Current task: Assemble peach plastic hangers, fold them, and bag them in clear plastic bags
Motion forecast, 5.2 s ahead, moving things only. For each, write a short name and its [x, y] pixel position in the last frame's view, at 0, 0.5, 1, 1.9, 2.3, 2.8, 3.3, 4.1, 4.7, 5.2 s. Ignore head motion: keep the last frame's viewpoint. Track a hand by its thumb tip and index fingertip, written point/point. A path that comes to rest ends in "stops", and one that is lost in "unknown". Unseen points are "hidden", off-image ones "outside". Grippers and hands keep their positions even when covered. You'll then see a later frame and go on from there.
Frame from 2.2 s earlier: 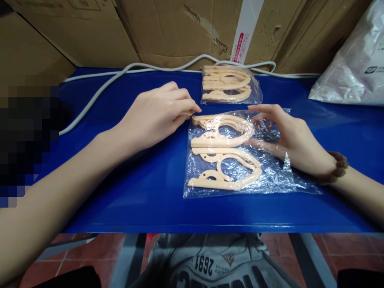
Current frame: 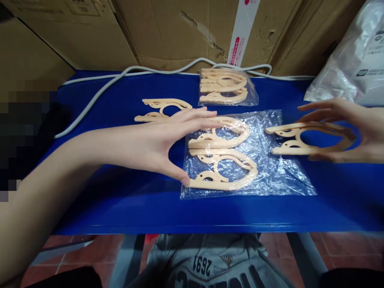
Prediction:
peach folding hanger: hidden [287, 155] [260, 164] [237, 172] [228, 171] [224, 170] [223, 170] [222, 177] stops
peach folding hanger: [164, 110] [164, 110] [164, 110] [164, 110] [164, 110] [164, 110] [164, 110] [163, 110] [159, 83] [256, 135]
left hand: [191, 181]/[225, 122] [189, 185]/[221, 130] [189, 185]/[221, 133] [189, 184]/[219, 133] [189, 183]/[219, 134] [188, 180]/[218, 134] [191, 179]/[221, 135] [160, 128]/[163, 90] [166, 101]/[152, 49] [238, 153]/[254, 105]

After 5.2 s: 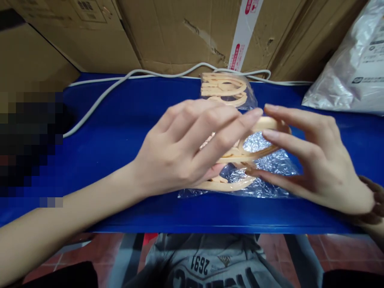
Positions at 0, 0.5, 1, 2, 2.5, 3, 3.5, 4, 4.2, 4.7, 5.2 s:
peach folding hanger: [252, 140] [269, 131] [261, 139] [251, 151] [238, 150] [232, 151] [229, 148] [226, 148] [225, 148] [225, 148] hidden
clear plastic bag: [243, 166] [243, 166] [243, 166] [240, 158] [239, 158] [239, 158] [239, 158] [240, 158] [239, 158] [240, 158] [246, 161]
left hand: [236, 156]/[252, 111] [227, 157]/[246, 101] [201, 130]/[220, 89] [224, 161]/[234, 145] [225, 163]/[231, 133] [225, 171]/[235, 131] [225, 170]/[236, 130] [223, 170]/[234, 129] [224, 169]/[234, 130] [227, 176]/[241, 139] [250, 188]/[266, 153]
right hand: [258, 170]/[271, 126] [271, 158]/[279, 104] unknown

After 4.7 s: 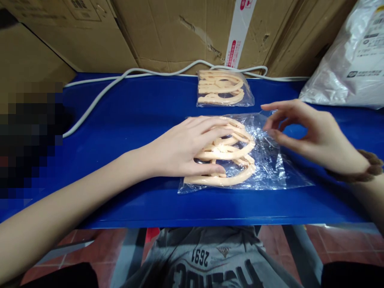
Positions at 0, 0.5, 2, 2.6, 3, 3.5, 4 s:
clear plastic bag: [238, 153] [243, 155] [228, 149] [239, 154] [315, 80] hidden hidden
bunch of peach folding hangers: [220, 151] [222, 152] [223, 147] [232, 150] [310, 78] hidden hidden
left hand: [225, 171]/[238, 134] [248, 181]/[264, 147] [259, 192]/[246, 188] [271, 201]/[260, 194] [250, 198]/[268, 190] [237, 165]/[247, 147] [238, 167]/[246, 145]
right hand: [268, 134]/[260, 109] [275, 124]/[268, 101] [251, 139]/[238, 124] [256, 136]/[257, 111] [337, 68]/[330, 43] unknown

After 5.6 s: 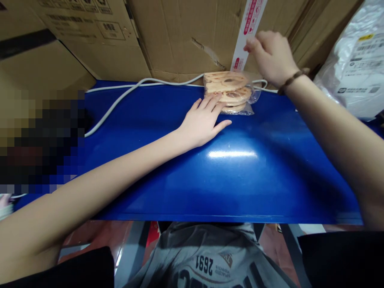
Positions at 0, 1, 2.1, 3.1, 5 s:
clear plastic bag: [230, 88] [232, 91] [232, 91] [232, 91] [241, 98]
bunch of peach folding hangers: [227, 88] [228, 91] [228, 91] [228, 91] [230, 98]
left hand: [230, 123]/[226, 104] [226, 151]/[223, 126] [226, 151]/[223, 126] [226, 151]/[223, 127] [215, 84]/[216, 81]

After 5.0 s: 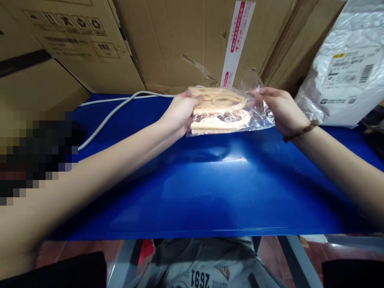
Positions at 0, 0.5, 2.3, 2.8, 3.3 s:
clear plastic bag: [229, 110] [218, 145] [207, 153] [337, 158] [352, 170]
bunch of peach folding hangers: [219, 110] [207, 143] [224, 169] stops
left hand: [204, 97]/[206, 94] [191, 132]/[193, 115] [180, 111]/[183, 88] [213, 143]/[218, 129] [211, 132]/[212, 130]
right hand: [252, 98]/[246, 96] [252, 122]/[261, 117] [258, 112]/[248, 107] [333, 123]/[341, 122] [281, 123]/[281, 108]

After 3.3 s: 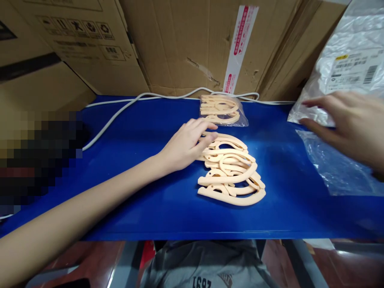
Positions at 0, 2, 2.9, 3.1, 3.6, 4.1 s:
clear plastic bag: [223, 110] [228, 135] [227, 143] [222, 142] [180, 131] hidden
bunch of peach folding hangers: [220, 110] [223, 135] [226, 143] [228, 143] [234, 143] [234, 146]
left hand: [216, 132]/[216, 131] [204, 123]/[208, 118] [207, 125]/[208, 116] [200, 117]/[207, 117] [174, 108]/[170, 101] unknown
right hand: [287, 124]/[285, 109] [251, 116]/[235, 119] [243, 144]/[238, 123] [242, 142]/[241, 126] [243, 137]/[243, 127] [239, 134]/[251, 137]

